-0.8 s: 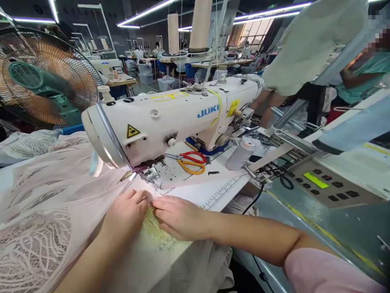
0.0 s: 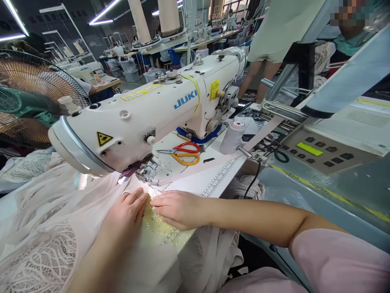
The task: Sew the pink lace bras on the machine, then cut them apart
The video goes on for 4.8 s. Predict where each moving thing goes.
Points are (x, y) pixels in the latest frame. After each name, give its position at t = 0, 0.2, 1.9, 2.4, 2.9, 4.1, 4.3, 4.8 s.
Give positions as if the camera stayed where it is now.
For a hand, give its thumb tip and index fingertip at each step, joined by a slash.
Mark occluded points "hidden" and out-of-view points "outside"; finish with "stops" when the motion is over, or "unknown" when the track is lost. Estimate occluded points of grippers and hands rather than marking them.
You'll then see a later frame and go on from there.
pink lace bra: (67, 252) (64, 256) (52, 288) outside (56, 288) (60, 289) (61, 285) (61, 280)
left hand: (142, 202)/(147, 197) (135, 202)/(144, 192) (54, 287)/(61, 253) unknown
right hand: (162, 221)/(157, 214) (162, 221)/(158, 215) outside (170, 237)/(175, 234) (145, 205)/(143, 204) (158, 225)/(150, 219) stops

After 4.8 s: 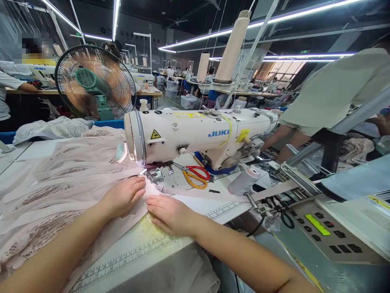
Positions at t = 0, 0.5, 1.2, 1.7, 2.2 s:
pink lace bra: (64, 221) (66, 211) (62, 210) (59, 208) (59, 216)
left hand: (143, 189)/(147, 184) (145, 198)/(147, 195) (134, 194)/(145, 189) (130, 184)/(139, 181) (90, 244)/(92, 221)
right hand: (152, 221)/(146, 213) (152, 216)/(147, 200) stops

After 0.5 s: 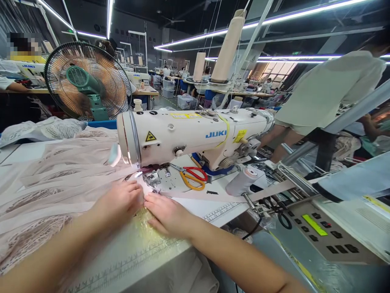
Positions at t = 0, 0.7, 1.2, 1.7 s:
pink lace bra: (55, 220) (50, 219) (47, 216) (48, 225)
left hand: (141, 202)/(143, 199) (130, 197)/(142, 192) (126, 188)/(135, 183) (83, 253)/(85, 227)

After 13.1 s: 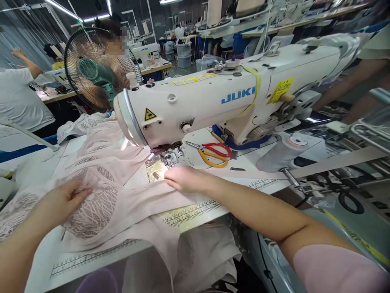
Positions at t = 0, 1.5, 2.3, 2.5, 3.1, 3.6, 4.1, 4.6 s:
pink lace bra: (104, 208) (103, 195) (100, 197) (101, 197) (103, 196) (101, 194) (100, 197) (99, 199)
left hand: (90, 186)/(85, 189) (165, 176)/(163, 166) (161, 186)/(167, 184) (158, 189)/(167, 183) (156, 189)/(164, 183) (149, 187)/(163, 178) (146, 182)/(163, 178) (145, 181)/(163, 176)
right hand: (167, 184)/(168, 186) (183, 209)/(188, 201) (180, 209)/(183, 199) (179, 209)/(180, 198) (177, 209)/(173, 196) (175, 209)/(173, 200) stops

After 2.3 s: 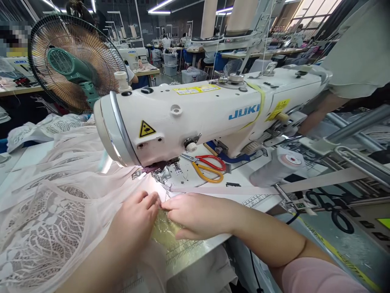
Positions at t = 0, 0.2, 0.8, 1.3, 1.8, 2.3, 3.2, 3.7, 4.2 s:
left hand: (151, 209)/(159, 205) (147, 213)/(158, 202) (145, 212)/(155, 203) (137, 210)/(154, 196) (133, 204)/(153, 196) (131, 202)/(153, 195) (133, 203)/(153, 197) (137, 193)/(147, 185) (137, 191)/(146, 184)
right hand: (176, 240)/(179, 225) (175, 240)/(175, 224) (172, 240)/(167, 221) (170, 240)/(167, 226) (170, 240)/(170, 227) (170, 239)/(170, 228) (170, 239)/(169, 228) (169, 239)/(168, 229) (166, 235)/(168, 229)

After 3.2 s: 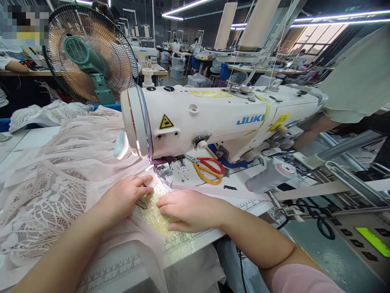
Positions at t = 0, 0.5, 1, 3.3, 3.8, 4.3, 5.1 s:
pink lace bra: (64, 216) (64, 217) (62, 217) (79, 227) (68, 222) (75, 217) (66, 211)
left hand: (134, 194)/(153, 191) (138, 185)/(148, 179) (139, 182)/(147, 178) unknown
right hand: (168, 231)/(168, 220) (168, 230)/(167, 221) (165, 226)/(168, 221) (155, 209)/(156, 204) (143, 223)/(140, 204) (149, 209)/(146, 196) (165, 216)/(159, 205)

